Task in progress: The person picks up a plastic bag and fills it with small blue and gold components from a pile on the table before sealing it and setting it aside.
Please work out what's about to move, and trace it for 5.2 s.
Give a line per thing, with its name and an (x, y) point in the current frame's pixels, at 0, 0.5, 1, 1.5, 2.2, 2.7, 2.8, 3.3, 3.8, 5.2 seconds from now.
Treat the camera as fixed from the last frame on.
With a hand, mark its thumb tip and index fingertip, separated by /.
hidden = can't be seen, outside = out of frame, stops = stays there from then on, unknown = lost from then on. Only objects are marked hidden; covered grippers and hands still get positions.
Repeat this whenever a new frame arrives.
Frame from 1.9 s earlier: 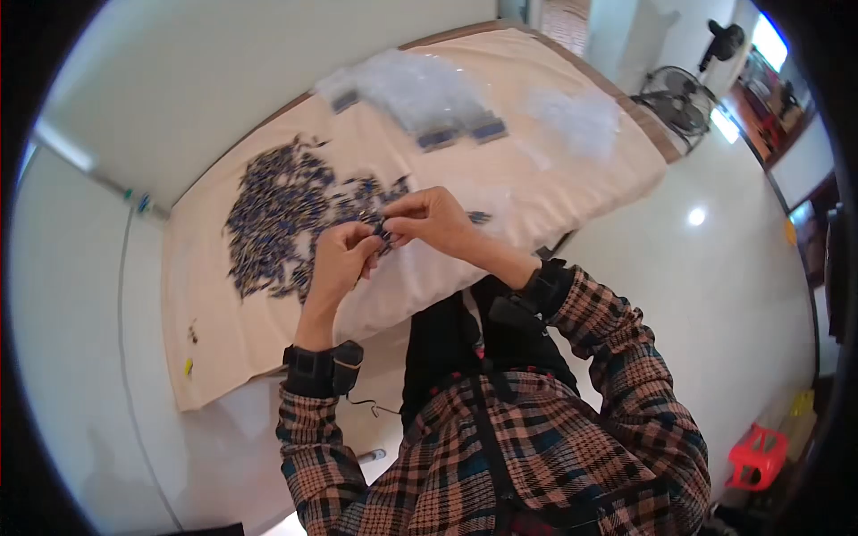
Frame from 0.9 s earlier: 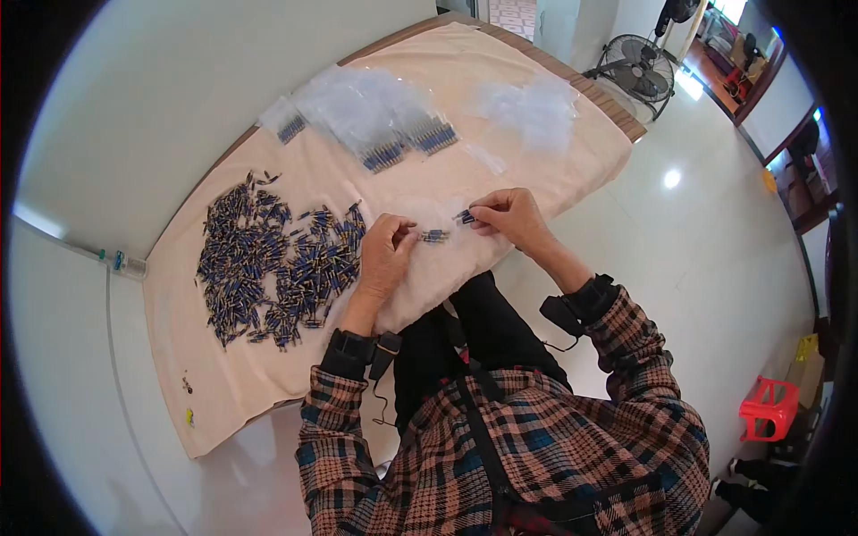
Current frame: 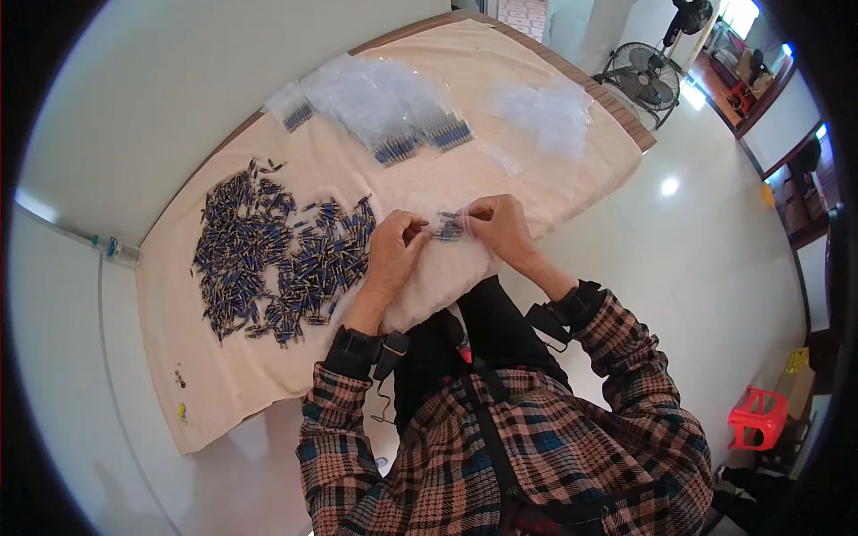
left hand: (428, 233)/(423, 226) (427, 234)/(423, 226) (429, 233)/(425, 225) (430, 236)/(429, 216) (426, 251)/(432, 222) (319, 273)/(297, 244) (309, 267)/(290, 246) (322, 258)/(314, 252) (320, 262)/(318, 257) (323, 237)/(330, 235)
right hand: (465, 224)/(467, 221) (462, 220)/(465, 217) (466, 221)/(468, 218) (464, 226)/(462, 219) (481, 219)/(485, 210) (336, 271)/(321, 233) (331, 257)/(321, 225) (338, 255)/(336, 240) (346, 245)/(342, 234) (343, 245)/(345, 251)

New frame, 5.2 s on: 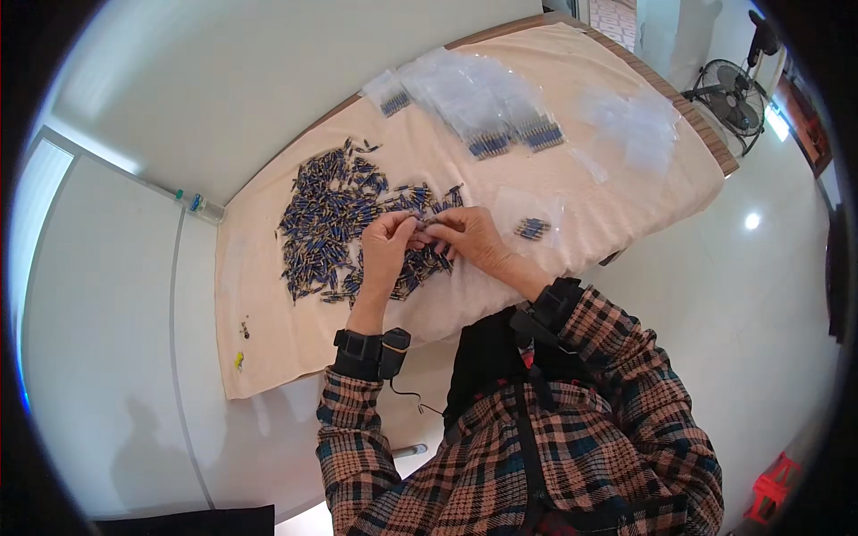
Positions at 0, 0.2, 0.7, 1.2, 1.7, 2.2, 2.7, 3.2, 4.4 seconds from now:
small bunch of blue and gold components: (421, 225) (424, 230) (423, 227) (428, 221) (425, 230) (425, 243) (500, 265) (572, 222) hidden
left hand: (412, 217)/(418, 216) (419, 223)/(419, 221) (415, 228)/(415, 228) (421, 224)/(425, 225) (423, 237)/(427, 237) (424, 247)/(431, 245) (495, 272)/(500, 268) (519, 236)/(524, 216) (519, 236)/(519, 214)
right hand: (430, 227)/(431, 233) (427, 238)/(430, 243) (428, 229)/(428, 226) (436, 217)/(432, 214) (431, 233)/(425, 229) (431, 240)/(424, 236) (511, 270)/(507, 268) (584, 217)/(582, 217) (558, 217)/(558, 216)

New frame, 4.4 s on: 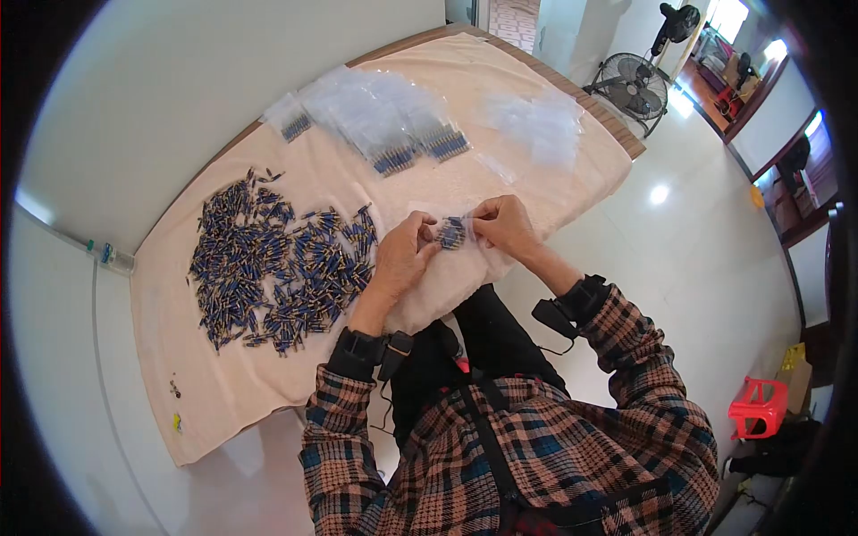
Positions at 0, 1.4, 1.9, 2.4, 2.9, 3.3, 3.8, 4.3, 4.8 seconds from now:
small bunch of blue and gold components: hidden hidden hidden (340, 257) (352, 256) stops
left hand: (435, 248)/(432, 225) (398, 256)/(395, 232) (341, 261)/(324, 252) (325, 266)/(317, 266) (353, 264)/(351, 263) (343, 258)/(343, 256) (352, 253)/(353, 259) (345, 245)/(345, 248) (331, 249)/(338, 237)
right hand: (472, 222)/(472, 222) (481, 220)/(474, 219) (387, 252)/(379, 242) (359, 263)/(353, 246) (361, 255)/(359, 252) (365, 243)/(366, 245) (362, 254)/(356, 254) (361, 260)/(355, 258) (363, 256)/(358, 251)

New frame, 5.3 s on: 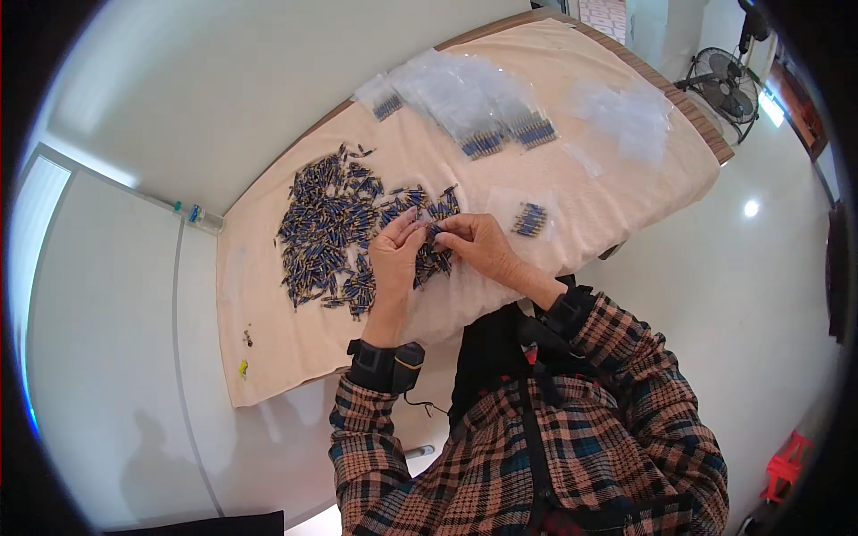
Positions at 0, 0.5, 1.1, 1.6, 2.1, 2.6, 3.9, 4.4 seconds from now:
small bunch of blue and gold components: (433, 232) (442, 237) (520, 312) (540, 303) (577, 223) (565, 210) (546, 200) (543, 205)
left hand: (421, 229)/(417, 210) (429, 234)/(430, 218) (506, 312)/(509, 305) (529, 300)/(533, 300) (518, 223)/(522, 204) (522, 220)/(526, 196) stops
right hand: (440, 238)/(437, 234) (445, 240)/(447, 241) (527, 314)/(522, 315) (555, 302)/(549, 295) (590, 220)/(587, 217) (575, 200)/(572, 202) (556, 200)/(555, 199) (553, 204)/(554, 202)

